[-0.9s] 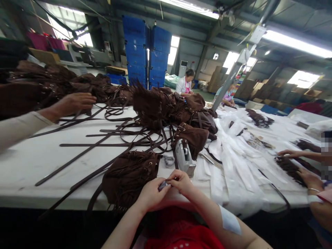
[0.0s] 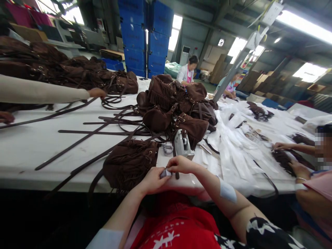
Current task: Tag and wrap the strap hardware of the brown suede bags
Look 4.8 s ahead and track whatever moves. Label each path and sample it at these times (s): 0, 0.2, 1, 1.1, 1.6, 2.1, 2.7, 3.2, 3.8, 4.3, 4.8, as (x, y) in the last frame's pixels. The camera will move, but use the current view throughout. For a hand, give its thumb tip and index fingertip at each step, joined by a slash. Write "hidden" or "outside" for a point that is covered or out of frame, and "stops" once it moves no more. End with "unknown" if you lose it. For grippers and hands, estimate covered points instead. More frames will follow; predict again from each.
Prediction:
clear plastic strap wrap: (166, 173) (165, 173) (165, 174) (165, 173) (163, 173) (165, 173) (168, 166) stops
left hand: (170, 177)/(166, 180) (169, 177)/(165, 179) (169, 176)/(166, 179) (169, 176)/(167, 179) (170, 176)/(168, 177) (167, 168)/(166, 175) (168, 169)/(167, 167) (168, 170)/(167, 168) (169, 171)/(168, 168) (170, 172)/(169, 169) (168, 169)/(168, 169)
right hand: (169, 171)/(167, 171) (168, 170)/(167, 172) (169, 170)/(166, 172) (169, 171)/(166, 171) (168, 170)/(167, 170) (171, 174)/(165, 169) (197, 153)/(195, 152) (192, 155)/(192, 157) (192, 163)/(193, 168) (169, 167)/(170, 173) (166, 169)/(171, 177)

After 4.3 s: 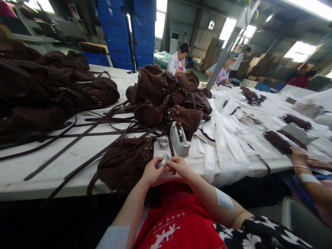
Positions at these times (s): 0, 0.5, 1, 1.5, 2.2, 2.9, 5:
left hand: (167, 165)/(166, 163) (164, 162)/(165, 163) (164, 161)/(164, 164) (164, 162)/(165, 164) (162, 164)/(163, 162) (111, 187)/(99, 178) (133, 190)/(97, 181)
right hand: (165, 161)/(167, 166) (163, 163)/(168, 170) (165, 167)/(166, 171) (166, 168)/(166, 171) (164, 167)/(164, 171) (175, 168)/(175, 160) unknown

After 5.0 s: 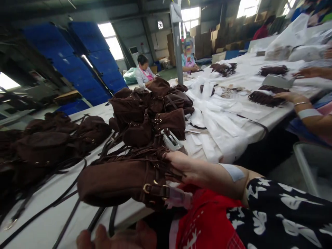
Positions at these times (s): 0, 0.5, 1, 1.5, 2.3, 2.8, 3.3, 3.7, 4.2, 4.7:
brown suede fringed bag: hidden (128, 185) (132, 187) (138, 188) hidden hidden (144, 183) (151, 186) (155, 178) (162, 176)
clear plastic strap wrap: hidden (177, 197) (177, 190) (172, 185) hidden hidden (158, 166) (162, 163) (169, 160) (173, 159)
blue lighter: hidden hidden hidden hidden hidden hidden hidden hidden (188, 143) (189, 165)
left hand: (141, 217)/(97, 231) (143, 219)/(102, 232) (146, 195)/(126, 176) (150, 184)/(143, 190) unknown

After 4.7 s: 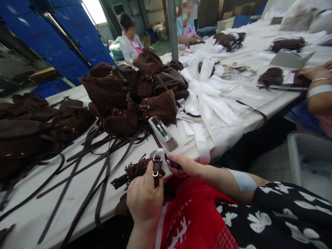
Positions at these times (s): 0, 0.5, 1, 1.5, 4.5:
brown suede fringed bag: (139, 180) (141, 178) (141, 179) (138, 179) (203, 76)
blue lighter: (173, 164) (174, 170) (173, 170) (185, 144) (177, 143)
left hand: (156, 172)/(151, 163) (161, 173)/(157, 163) (163, 173)/(157, 163) (157, 173)/(152, 167) (101, 236)/(109, 219)
right hand: (167, 153)/(175, 171) (167, 163)/(171, 173) (167, 161)/(172, 174) (182, 148)/(184, 151) (126, 192)/(128, 193)

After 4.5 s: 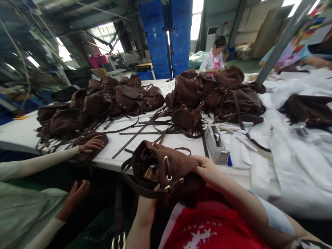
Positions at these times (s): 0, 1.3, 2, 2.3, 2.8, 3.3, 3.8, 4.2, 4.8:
blue lighter: (229, 160) (229, 160) (229, 160) (229, 160) (229, 160) (229, 160) (229, 158) (251, 147) (195, 168)
brown suede fringed bag: (165, 169) (182, 195) (173, 197) (174, 198) (170, 195) (175, 192) (190, 198) stops
left hand: (163, 181)/(163, 175) (168, 184)/(169, 180) (152, 183)/(152, 187) (156, 181)/(154, 184) (170, 177)/(158, 176) (171, 175)/(164, 176) (181, 176)/(176, 173) (180, 177)/(174, 175) (183, 178)/(176, 174)
right hand: (187, 166)/(185, 168) (197, 172)/(184, 155) (185, 191)/(179, 184) (182, 185)/(175, 181) (167, 193)/(167, 193) (236, 152)/(235, 150) (230, 164)/(229, 159) (244, 154)/(240, 152) (199, 166)/(193, 177)

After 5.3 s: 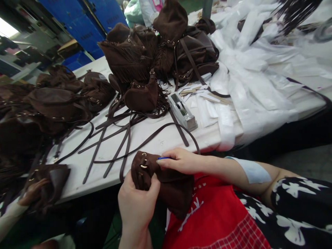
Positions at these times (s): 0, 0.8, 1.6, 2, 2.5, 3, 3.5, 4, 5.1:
blue lighter: (163, 160) (158, 165) (158, 166) (161, 164) (180, 162) (140, 141) (146, 142) (156, 144) (167, 139)
brown suede fringed bag: (165, 184) (168, 185) (168, 185) (169, 186) (164, 188) (175, 192) (176, 194) (163, 199) (120, 154)
left hand: (153, 174)/(145, 171) (156, 175)/(149, 172) (156, 176)/(149, 173) (157, 176)/(150, 175) (140, 174)/(143, 171) (155, 184)/(162, 175) (155, 188)/(162, 178) (139, 193)/(141, 182) (103, 156)/(106, 148)
right hand: (157, 164)/(164, 170) (154, 160)/(169, 174) (154, 159)/(170, 174) (155, 157)/(169, 173) (179, 164)/(175, 164) (137, 144)/(140, 140) (141, 150)/(145, 145) (149, 153)/(150, 149) (162, 143)/(161, 142)

